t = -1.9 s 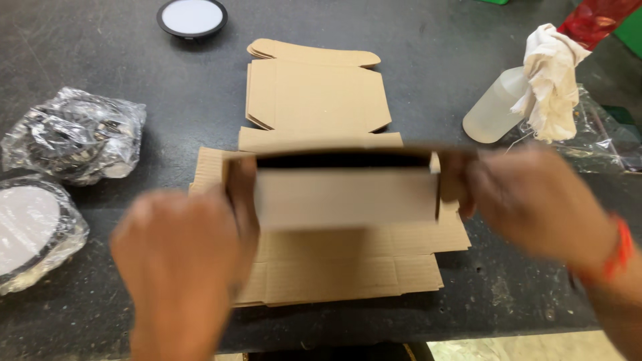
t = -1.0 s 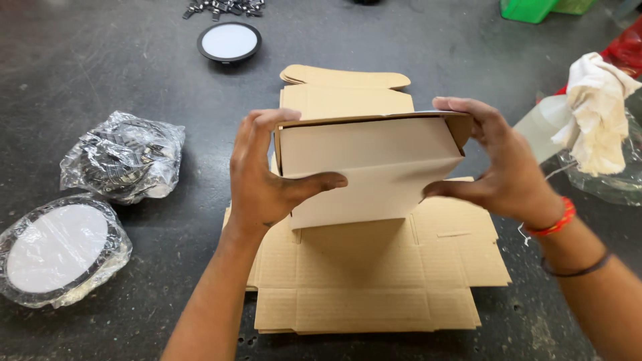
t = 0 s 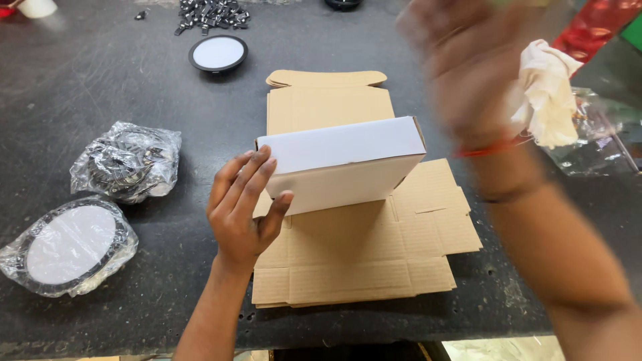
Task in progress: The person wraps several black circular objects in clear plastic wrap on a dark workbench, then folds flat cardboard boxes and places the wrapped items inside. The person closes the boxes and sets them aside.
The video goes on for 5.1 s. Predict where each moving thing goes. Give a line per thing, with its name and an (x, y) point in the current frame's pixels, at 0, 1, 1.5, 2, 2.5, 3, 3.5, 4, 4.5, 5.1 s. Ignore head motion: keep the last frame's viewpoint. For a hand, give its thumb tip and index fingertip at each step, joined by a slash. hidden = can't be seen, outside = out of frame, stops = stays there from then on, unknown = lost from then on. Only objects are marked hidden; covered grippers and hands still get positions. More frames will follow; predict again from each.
white cardboard box: (341, 163) (153, 114) outside (12, 248) (58, 250) stops
white and brown folding cardboard box: (343, 221) (343, 221) (343, 221) (343, 221) (343, 221) (345, 202) (356, 207) (349, 211) (358, 223) (338, 218)
left hand: (295, 184)/(274, 158) (180, 188)/(133, 128) (10, 251)/(8, 210) (88, 270)/(87, 231) (236, 246)/(202, 223) (242, 249)/(208, 236) (239, 259)/(206, 238) (347, 255)/(344, 213) (297, 242)/(297, 223) (292, 269)/(280, 234)

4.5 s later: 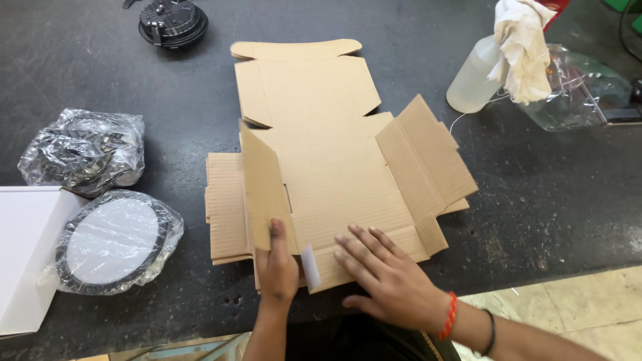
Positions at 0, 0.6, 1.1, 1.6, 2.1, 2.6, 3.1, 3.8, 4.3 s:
white and brown folding cardboard box: (336, 191) (320, 190) (320, 184) (333, 166) (338, 168) (343, 177) (345, 178) (323, 180) (318, 178)
left hand: (279, 219)/(278, 201) (276, 246)/(261, 213) (271, 248)/(260, 221) (270, 238)/(259, 204) (306, 251)/(302, 213) (276, 181)/(263, 164) (400, 280)/(381, 257) (405, 254)/(383, 253) (415, 256)/(386, 252)
right hand: (352, 284)/(351, 237) (279, 157)/(277, 162) (275, 132)/(283, 141) (275, 182)/(287, 177) (311, 197)/(316, 191) (364, 195)/(369, 192) (398, 168)/(408, 145) (384, 190)/(388, 162) (420, 135)/(409, 130)

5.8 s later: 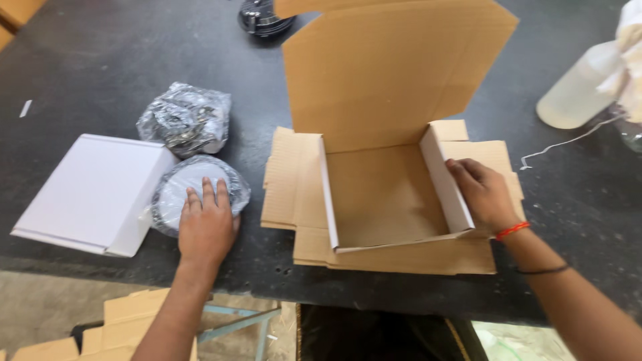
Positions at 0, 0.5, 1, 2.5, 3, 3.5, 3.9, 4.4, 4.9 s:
white and brown folding cardboard box: (381, 165) (384, 164) (372, 159) (395, 220) (403, 223) (402, 191) (403, 115) (405, 113) (393, 111)
plastic-wrapped round black light with white face: (198, 195) (301, 172) (371, 198) hidden hidden hidden hidden hidden hidden
left hand: (233, 210)/(214, 175) (235, 154)/(235, 129) (324, 164)/(314, 151) (389, 240)/(365, 182) (350, 300)/(313, 251) (318, 221)/(301, 230) (322, 78)/(295, 124) (355, 94)/(334, 50) (368, 106)/(336, 60)
right hand: (452, 165)/(450, 169) (448, 171)/(444, 174) (420, 150)/(416, 129) (418, 247)/(409, 188) (471, 320)/(496, 261) (523, 237)/(530, 218) (522, 70)/(546, 102) (495, 82)/(518, 98) (443, 112)/(470, 52)

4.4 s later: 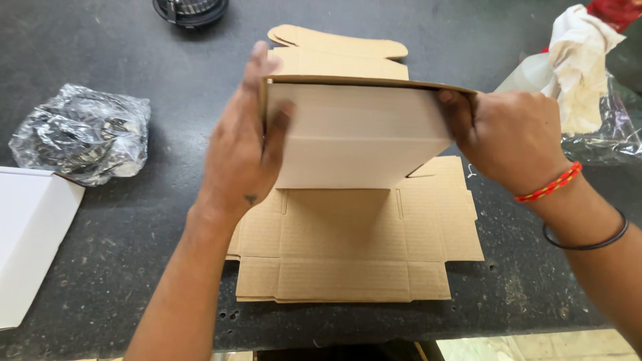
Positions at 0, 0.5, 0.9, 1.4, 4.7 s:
white and brown folding cardboard box: (356, 130) (343, 127) (338, 121) (344, 145) outside
left hand: (299, 112)/(270, 59) (315, 123)/(274, 70) (294, 97)/(265, 87) (285, 159)/(261, 152) (5, 251)/(15, 215)
right hand: (444, 97)/(465, 111) (394, 125)/(419, 64) (392, 102)/(413, 77) outside (502, 200)/(481, 201)

